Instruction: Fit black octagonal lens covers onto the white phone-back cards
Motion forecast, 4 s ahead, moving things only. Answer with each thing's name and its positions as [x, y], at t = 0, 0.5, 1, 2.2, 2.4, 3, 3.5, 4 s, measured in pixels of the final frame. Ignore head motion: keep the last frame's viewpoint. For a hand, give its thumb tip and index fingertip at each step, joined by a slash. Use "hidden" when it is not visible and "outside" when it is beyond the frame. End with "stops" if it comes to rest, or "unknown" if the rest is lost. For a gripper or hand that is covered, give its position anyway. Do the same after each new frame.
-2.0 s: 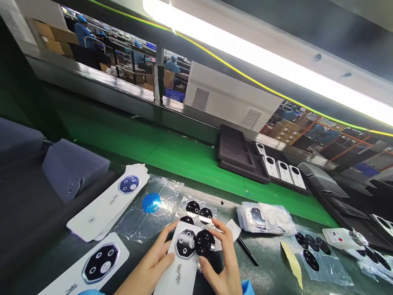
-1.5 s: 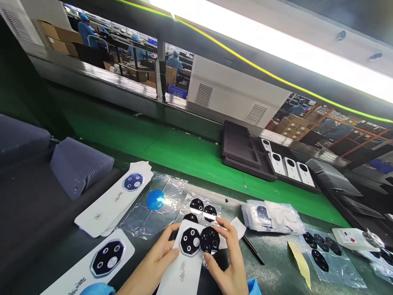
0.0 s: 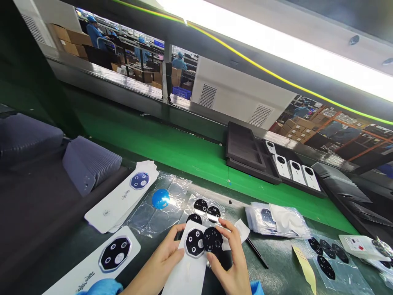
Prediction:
white phone-back card: [188, 265] [190, 269] [190, 268] [188, 270] [187, 272] [184, 275] stops
black octagonal lens cover: [212, 240] [199, 245] [198, 245] [197, 247] [195, 248] stops
right hand: [211, 248]/[215, 229] [198, 255]/[202, 232] [198, 256]/[201, 233] [197, 261]/[198, 236] [196, 263]/[196, 237] [188, 266]/[196, 237] [189, 258]/[198, 236] [188, 262]/[197, 237]

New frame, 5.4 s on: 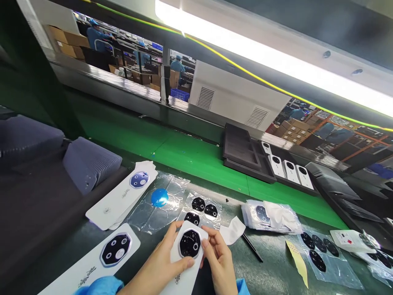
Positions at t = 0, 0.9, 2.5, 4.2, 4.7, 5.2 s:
white phone-back card: [181, 270] [179, 272] [181, 286] hidden [41, 180] [74, 172]
black octagonal lens cover: [190, 244] [188, 246] [187, 265] hidden hidden hidden
left hand: [191, 256]/[187, 226] [191, 252]/[188, 229] [196, 242]/[183, 253] unknown
right hand: [204, 239]/[198, 229] [203, 240]/[197, 233] [197, 246]/[201, 259] unknown

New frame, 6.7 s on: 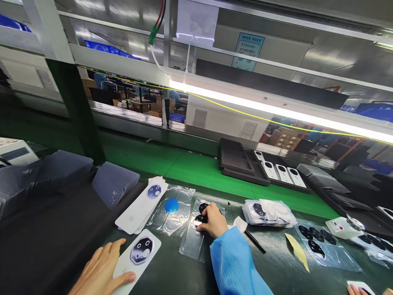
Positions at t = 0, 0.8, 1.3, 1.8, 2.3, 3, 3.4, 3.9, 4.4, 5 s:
white phone-back card: [130, 269] [137, 260] [175, 220] [197, 229] [195, 233] [194, 235] [196, 237] [194, 239] [193, 240] [193, 236]
black octagonal lens cover: [201, 221] [201, 224] [198, 226] [221, 222] [218, 221] [217, 222] [215, 224] [206, 225] stops
left hand: [126, 265]/[126, 242] [140, 244]/[136, 232] [185, 203]/[179, 199] [203, 216]/[197, 206] [200, 217]/[194, 207] [199, 219]/[194, 208] [200, 222]/[200, 216] [204, 229]/[194, 226] [201, 226]/[195, 226] [195, 217]/[195, 206]
right hand: [198, 230]/[200, 217] [201, 231]/[199, 216] [200, 233]/[196, 215] [222, 228]/[222, 213] [220, 229]/[220, 214] [220, 230]/[219, 215] [217, 232]/[217, 216] [208, 235]/[208, 218] stops

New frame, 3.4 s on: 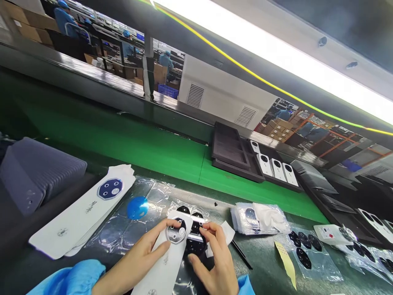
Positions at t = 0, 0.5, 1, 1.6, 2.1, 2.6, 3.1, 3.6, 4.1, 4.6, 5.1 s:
white phone-back card: [164, 262] [159, 271] [158, 272] [159, 266] [161, 267] [163, 267] [164, 265] [164, 264] [164, 265] [164, 266] [159, 267]
black octagonal lens cover: [195, 243] [180, 249] [180, 252] [184, 251] [184, 251] [196, 241] stops
left hand: [173, 239]/[176, 225] [177, 251]/[163, 247] [174, 247]/[166, 246] [166, 235]/[171, 212] [170, 236]/[172, 208] [170, 239]/[167, 210] [170, 238]/[170, 211] [168, 238]/[171, 212] [170, 238]/[171, 211] [170, 239]/[173, 214] [173, 230]/[176, 219]
right hand: [196, 250]/[198, 232] [182, 260]/[184, 237] [179, 261]/[184, 240] [181, 260]/[187, 239] [183, 259]/[187, 238] [195, 249]/[198, 230] stops

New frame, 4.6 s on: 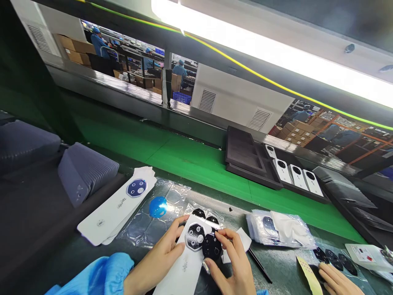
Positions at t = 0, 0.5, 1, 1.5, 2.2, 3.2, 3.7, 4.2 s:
white phone-back card: [184, 266] [180, 266] [177, 264] [174, 265] [189, 280] [188, 283] [186, 284] [182, 287]
black octagonal lens cover: [212, 247] [212, 247] [211, 247] [210, 248] [201, 252] [200, 253] [200, 255] [198, 258]
left hand: [189, 240]/[190, 216] [192, 232]/[193, 221] [194, 227]/[188, 231] [191, 228]/[186, 232] [196, 248]/[194, 245] [196, 250]/[194, 244] [194, 246]/[196, 244] [197, 248]/[196, 252]
right hand: [211, 255]/[214, 235] [213, 257]/[214, 235] [214, 258]/[214, 238] [214, 258]/[213, 239] [204, 264]/[205, 241] [203, 261]/[203, 241] [201, 258]/[204, 242] [192, 266]/[201, 246]

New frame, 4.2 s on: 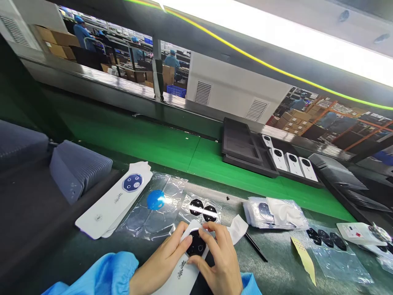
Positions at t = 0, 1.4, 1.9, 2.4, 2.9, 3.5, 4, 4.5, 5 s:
white phone-back card: [181, 270] [178, 267] [178, 268] [177, 268] [176, 269] [178, 271] [177, 284] [177, 279] [184, 270]
black octagonal lens cover: [196, 243] [194, 238] [194, 238] [192, 238] [192, 240] [192, 243] [187, 261] [186, 248] [193, 239]
left hand: [194, 234]/[195, 238] [192, 226]/[192, 234] [200, 243]/[196, 234] [196, 249]/[195, 231] [196, 249]/[195, 229] [193, 255]/[195, 230] [197, 237]/[186, 245] [193, 225]/[189, 234] [192, 227]/[191, 233]
right hand: [190, 251]/[198, 233] [206, 233]/[200, 226] [207, 234]/[201, 227] [204, 237]/[201, 227] [204, 236]/[199, 227] [202, 240]/[199, 242] [197, 243]/[200, 257] [191, 251]/[188, 235] [200, 240]/[195, 223]

